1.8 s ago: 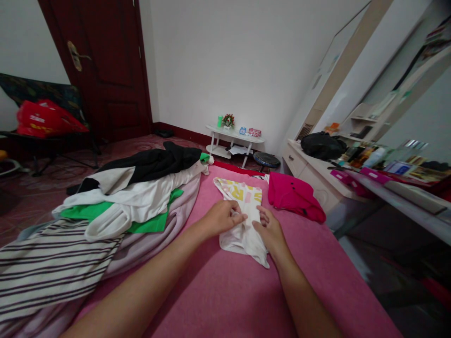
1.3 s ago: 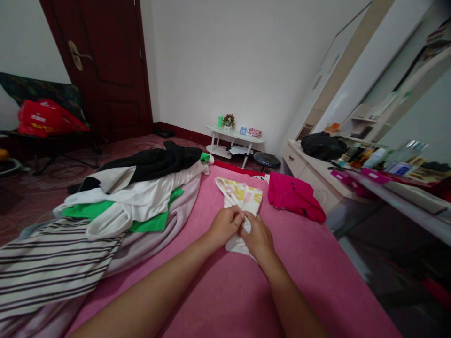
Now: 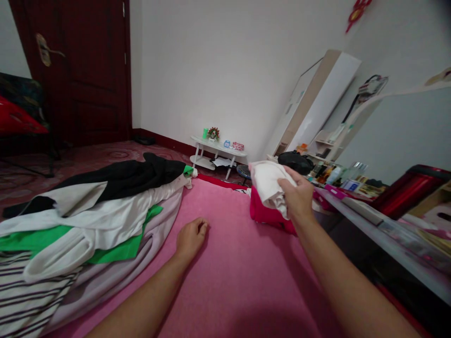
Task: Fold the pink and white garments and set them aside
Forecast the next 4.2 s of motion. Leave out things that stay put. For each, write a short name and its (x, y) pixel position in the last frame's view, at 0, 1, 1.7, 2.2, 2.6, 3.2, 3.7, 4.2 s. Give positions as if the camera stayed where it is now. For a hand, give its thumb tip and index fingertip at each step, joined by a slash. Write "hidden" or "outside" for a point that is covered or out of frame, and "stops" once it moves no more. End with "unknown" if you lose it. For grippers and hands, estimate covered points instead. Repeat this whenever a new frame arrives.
white shirt with yellow lettering: (271, 184) (268, 208) (269, 208) (273, 211) stops
right hand: (279, 180)/(282, 168) (292, 218)/(290, 216) (270, 221)/(277, 215) (270, 236)/(278, 229) (202, 245)/(208, 226) (201, 250)/(203, 229) stops

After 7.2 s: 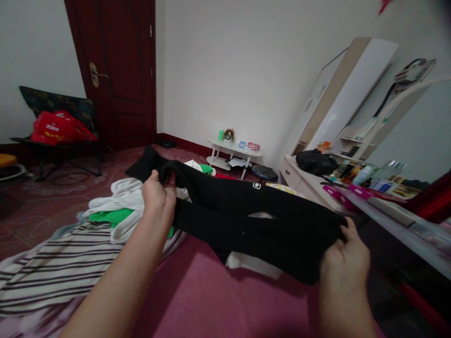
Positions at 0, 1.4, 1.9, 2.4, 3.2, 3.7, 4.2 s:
black top with white lining: (247, 221) (241, 229) (244, 226) (246, 225) (230, 208) (236, 221) (243, 238)
right hand: (335, 223)/(340, 211) (275, 216)/(279, 213) (274, 215)/(279, 203) (279, 264)/(264, 227) (276, 222)/(273, 213) unknown

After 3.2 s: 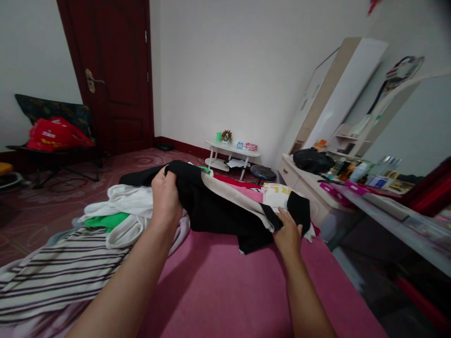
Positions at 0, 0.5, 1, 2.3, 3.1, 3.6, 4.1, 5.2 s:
black top with white lining: (225, 208) (231, 222) (238, 238) (239, 251) stops

